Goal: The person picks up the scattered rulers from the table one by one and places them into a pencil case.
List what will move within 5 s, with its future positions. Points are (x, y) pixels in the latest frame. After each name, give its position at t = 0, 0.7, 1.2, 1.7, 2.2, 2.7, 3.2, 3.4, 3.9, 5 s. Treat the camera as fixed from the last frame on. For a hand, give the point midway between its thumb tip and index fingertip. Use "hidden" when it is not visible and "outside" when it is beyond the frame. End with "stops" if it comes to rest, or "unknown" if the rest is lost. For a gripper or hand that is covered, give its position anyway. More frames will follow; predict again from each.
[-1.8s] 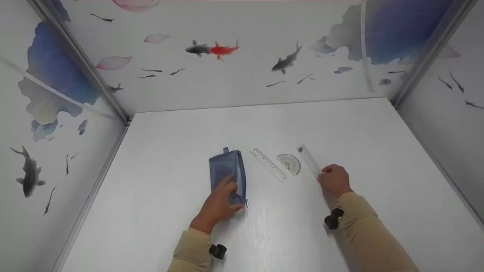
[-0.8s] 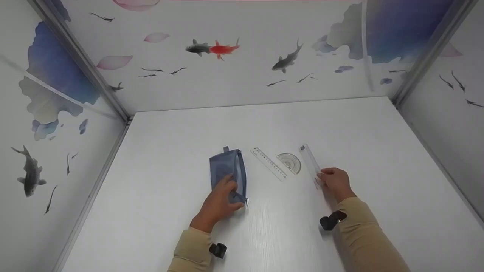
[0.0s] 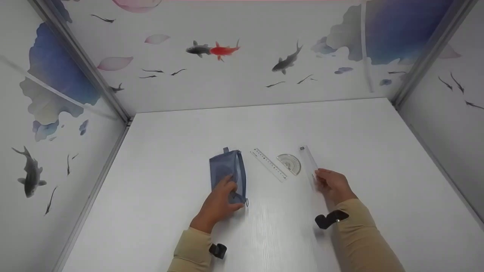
clear ruler with dark logo: (311, 163) (301, 163) (290, 163) (278, 165) (266, 169) (257, 172) (250, 172) (249, 172) (246, 173) hidden
right hand: (318, 172) (311, 170) (302, 171) (290, 174) (279, 177) (270, 179) (263, 179) (260, 179) (256, 178) (250, 180)

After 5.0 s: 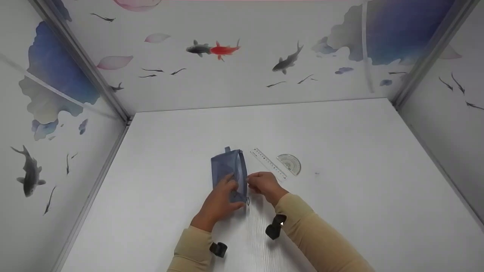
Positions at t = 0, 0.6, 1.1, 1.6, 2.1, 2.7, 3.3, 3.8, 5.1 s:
right hand: (251, 180) (256, 176) (261, 175) (266, 176) (268, 177) (273, 174) (283, 167) (291, 159) (295, 161)

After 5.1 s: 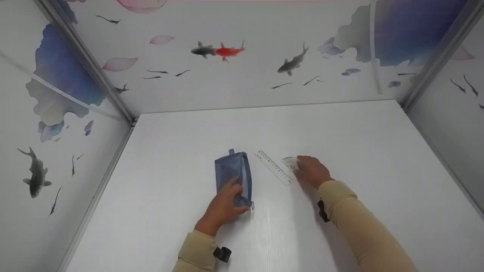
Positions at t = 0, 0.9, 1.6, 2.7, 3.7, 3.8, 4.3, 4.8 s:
clear semicircular protractor: (293, 164) (293, 164) (294, 165) (299, 167) (301, 170) stops
right hand: (300, 164) (299, 165) (301, 165) (307, 169) stops

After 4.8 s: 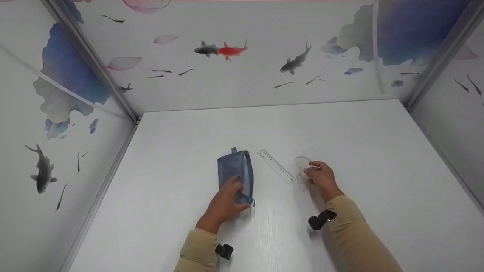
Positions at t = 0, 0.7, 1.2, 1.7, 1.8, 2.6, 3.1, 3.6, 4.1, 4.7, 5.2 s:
clear semicircular protractor: (302, 172) (296, 172) (285, 172) (274, 173) (271, 173) (259, 174) (254, 175) (254, 174) (254, 176) hidden hidden
right hand: (310, 167) (302, 167) (291, 168) (280, 169) (277, 170) (265, 171) (260, 173) (259, 175) stops

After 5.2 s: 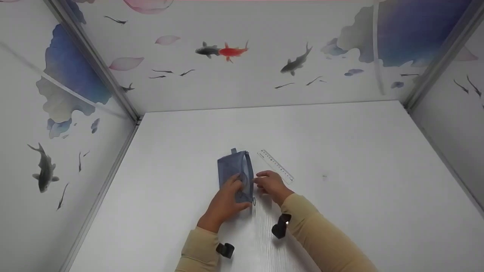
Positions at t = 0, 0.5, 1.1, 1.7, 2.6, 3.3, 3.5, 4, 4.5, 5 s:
right hand: (258, 178) (265, 173) (269, 172) (276, 173) (289, 172) stops

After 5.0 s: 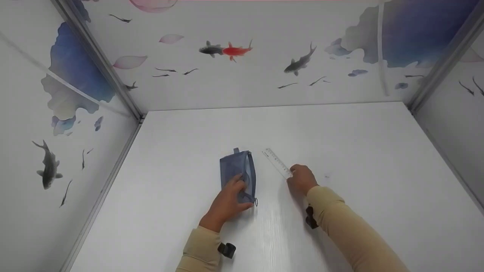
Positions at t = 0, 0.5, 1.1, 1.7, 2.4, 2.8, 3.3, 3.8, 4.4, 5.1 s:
clear ruler with black markings: (279, 165) (279, 165) (279, 164) (281, 164) (277, 165) (272, 169) (267, 173) (261, 174) (257, 176) (255, 178)
right hand: (294, 175) (293, 176) (289, 176) (289, 174) (286, 176) (283, 180) (277, 183) (271, 184) (265, 183) (260, 182)

